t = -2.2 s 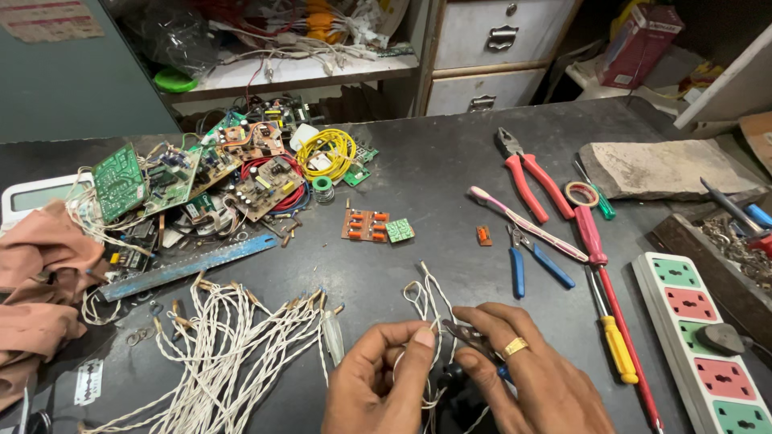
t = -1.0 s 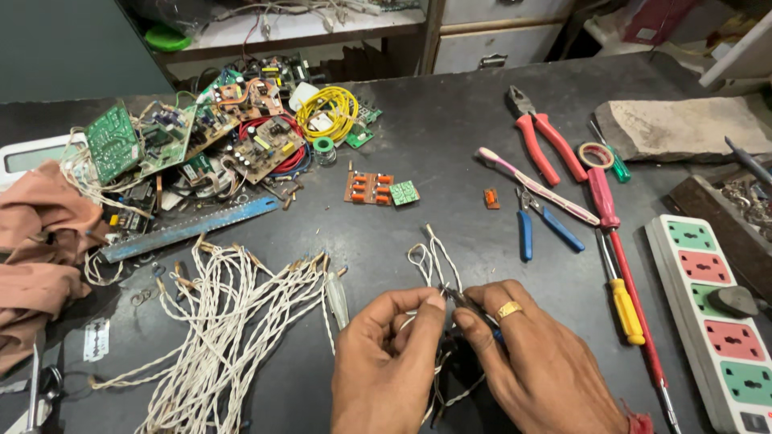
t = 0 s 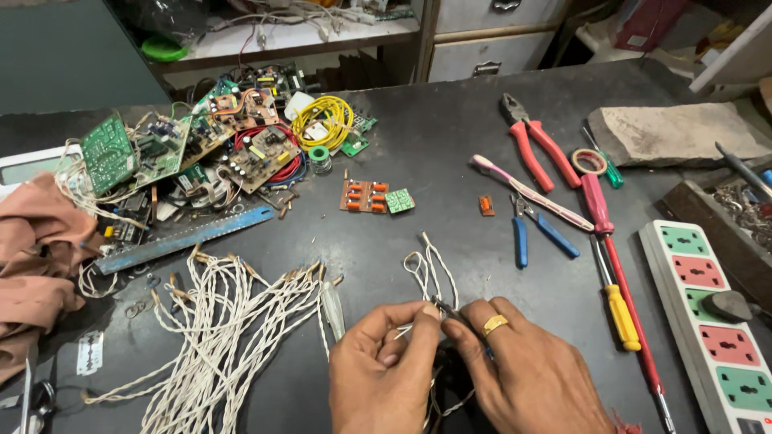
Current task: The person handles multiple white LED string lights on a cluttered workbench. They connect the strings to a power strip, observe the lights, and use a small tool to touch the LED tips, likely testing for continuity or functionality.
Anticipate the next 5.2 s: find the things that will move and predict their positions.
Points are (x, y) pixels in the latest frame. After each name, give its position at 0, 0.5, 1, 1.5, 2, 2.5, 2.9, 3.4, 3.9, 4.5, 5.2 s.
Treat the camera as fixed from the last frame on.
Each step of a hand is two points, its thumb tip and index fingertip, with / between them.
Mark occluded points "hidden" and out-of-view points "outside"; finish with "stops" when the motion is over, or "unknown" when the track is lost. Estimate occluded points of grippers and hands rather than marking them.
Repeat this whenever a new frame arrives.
blue-handled wire stripper: (470, 328) (474, 324) (474, 324) (477, 316) (497, 300) (520, 282) (527, 282) stops
black cylindrical adapter with white leads: (444, 364) (448, 367) (451, 368) (462, 366) (458, 362) (455, 358) (461, 368) (462, 365) stops
left hand: (434, 308)/(437, 316) (437, 311)/(441, 318) (441, 313)/(442, 316) (450, 308)/(447, 311) (465, 317)/(462, 314) (441, 323)/(437, 331) (443, 326)/(437, 315) (455, 333)/(451, 328) (460, 348)/(456, 330) (457, 341)/(454, 325) (454, 337)/(451, 321)
right hand: (450, 333)/(464, 314) (458, 333)/(464, 300) (459, 336)/(469, 304) (471, 327)/(478, 302) (506, 283)/(510, 268) (512, 286)/(515, 267) (478, 336)/(463, 298) (488, 332)/(477, 322) (492, 324)/(491, 331) (489, 332)/(476, 326) (493, 332)/(485, 311)

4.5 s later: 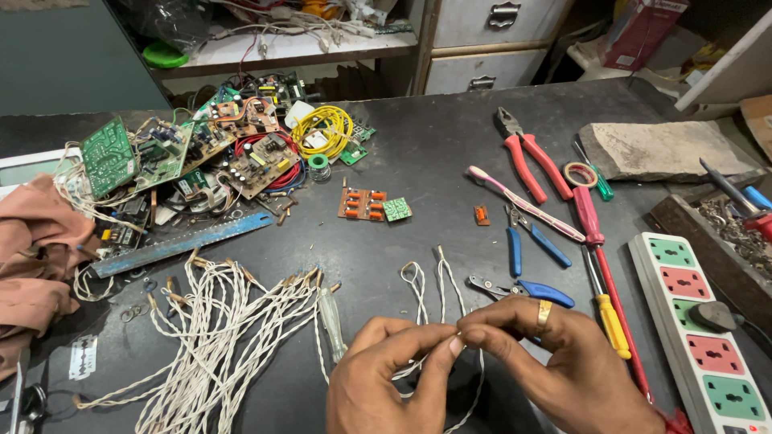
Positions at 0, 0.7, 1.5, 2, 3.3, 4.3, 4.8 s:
black cylindrical adapter with white leads: (458, 374) (460, 373) (459, 375) (443, 367) (434, 380) (439, 371) (442, 367)
left hand: (451, 347)/(448, 331) (448, 343)/(445, 328) (454, 344)/(453, 331) (440, 327)/(434, 313) (393, 306)/(394, 293) (493, 385)/(494, 388) (426, 310)/(416, 305)
right hand: (482, 339)/(470, 332) (486, 339)/(478, 318) (496, 322)/(466, 321) (498, 308)/(478, 305) (440, 381)/(436, 358) (519, 317)/(469, 314) (525, 308)/(508, 291)

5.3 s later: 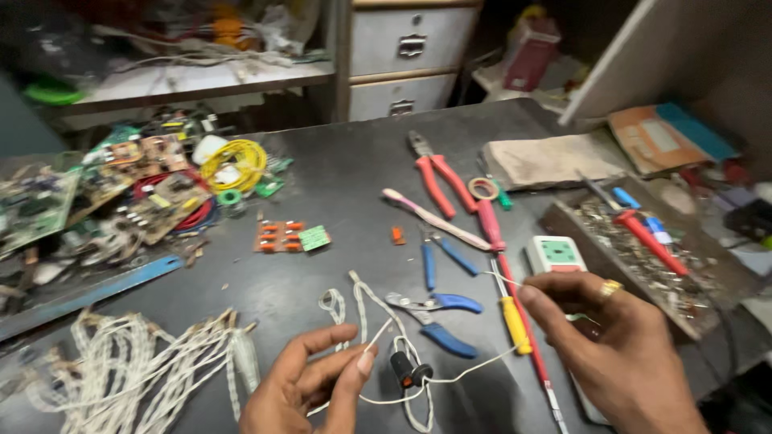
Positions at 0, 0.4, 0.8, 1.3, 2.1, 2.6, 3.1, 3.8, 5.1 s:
black cylindrical adapter with white leads: (407, 369) (514, 358) hidden hidden (498, 341) (503, 342) (498, 339) (518, 354) hidden
clear tester screwdriver: (245, 364) (245, 364) (245, 364) (245, 364) (245, 364) (245, 364) (245, 364) (245, 364) (247, 385)
left hand: (365, 359)/(352, 335) (523, 310)/(522, 298) (562, 295)/(575, 286) (571, 290)/(580, 285) (583, 313)/(584, 309) (603, 321)/(596, 313) (604, 314)/(600, 316) (191, 338)/(168, 339) (253, 359)/(229, 361)
right hand: (533, 299)/(533, 297) (647, 339)/(656, 338) (653, 350)/(662, 350) (653, 362)/(661, 363) (643, 370)/(655, 369) (643, 372)/(657, 369) (635, 374)/(650, 371) (645, 365)/(654, 354) (412, 379)/(421, 366)

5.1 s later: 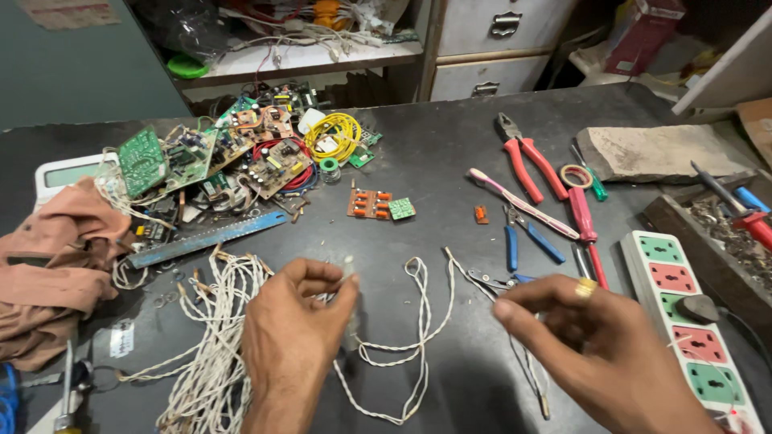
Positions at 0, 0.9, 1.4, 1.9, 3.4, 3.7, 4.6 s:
clear tester screwdriver: (350, 307) (409, 322) (409, 329) (409, 329) (415, 338) (416, 334) (412, 339)
single twisted white LED string: (423, 319) (423, 319) (406, 331) (405, 330) (412, 322) stops
left hand: (358, 284)/(334, 284) (363, 355)/(361, 343) (364, 423)/(363, 402) (365, 424)/(362, 404) (370, 413)/(363, 387) (369, 415)/(358, 395) (371, 417)/(358, 389)
right hand: (511, 316)/(515, 308) (417, 304)/(407, 261) (418, 304)/(412, 270) (417, 308)/(411, 272) (437, 288)/(421, 276) (441, 287)/(420, 281) (435, 289)/(415, 281)

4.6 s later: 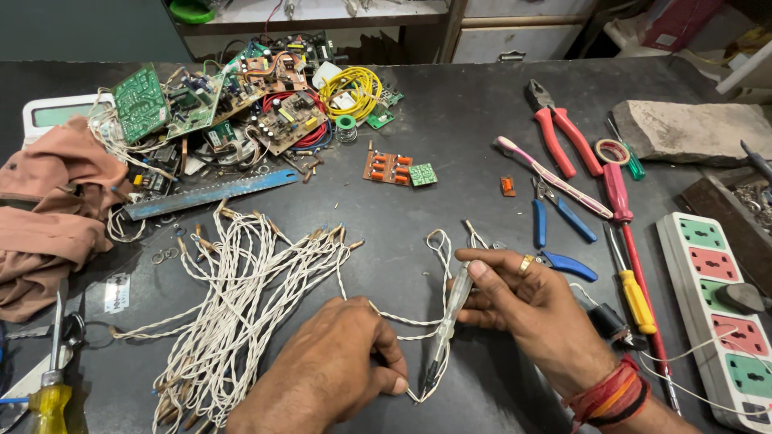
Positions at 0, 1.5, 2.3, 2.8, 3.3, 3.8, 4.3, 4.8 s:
clear tester screwdriver: (449, 319) (483, 286) (480, 285) (467, 294) (462, 307) (455, 305) (449, 307) (449, 303)
single twisted white LED string: (442, 304) (448, 291) (447, 290) (447, 288) (461, 287) stops
left hand: (403, 393)/(390, 364) (411, 362)/(400, 352) (415, 357)/(401, 354) (420, 352)/(407, 344) (463, 288)/(442, 250) (466, 282)/(475, 231) (453, 284)/(458, 244) (455, 290)/(453, 239)
right hand: (476, 271)/(453, 262) (525, 233)/(502, 225) (518, 240)/(496, 224) (490, 264)/(472, 239) (479, 281)/(465, 247) (485, 275)/(475, 251) (485, 280)/(477, 241) (474, 280)/(473, 243)

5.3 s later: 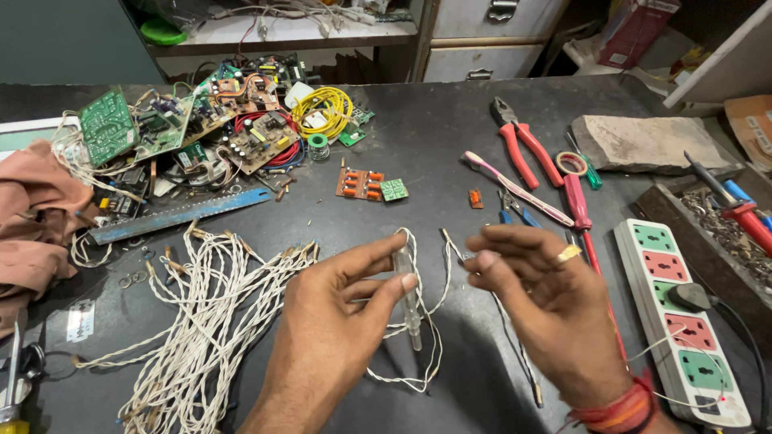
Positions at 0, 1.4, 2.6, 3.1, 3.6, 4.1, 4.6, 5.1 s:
left hand: (413, 279)/(398, 234) (413, 274)/(397, 229) (404, 272)/(400, 233) (406, 270)/(405, 228) (403, 269)/(404, 230) (396, 267)/(395, 228) (402, 261)/(402, 225) (397, 267)/(398, 233)
right hand: (487, 263)/(484, 232) (703, 362)/(705, 350) (722, 370)/(727, 354) (708, 377)/(706, 353) (696, 353)/(710, 333) (680, 325)/(675, 302) (704, 323)/(699, 298) (708, 326)/(717, 307)

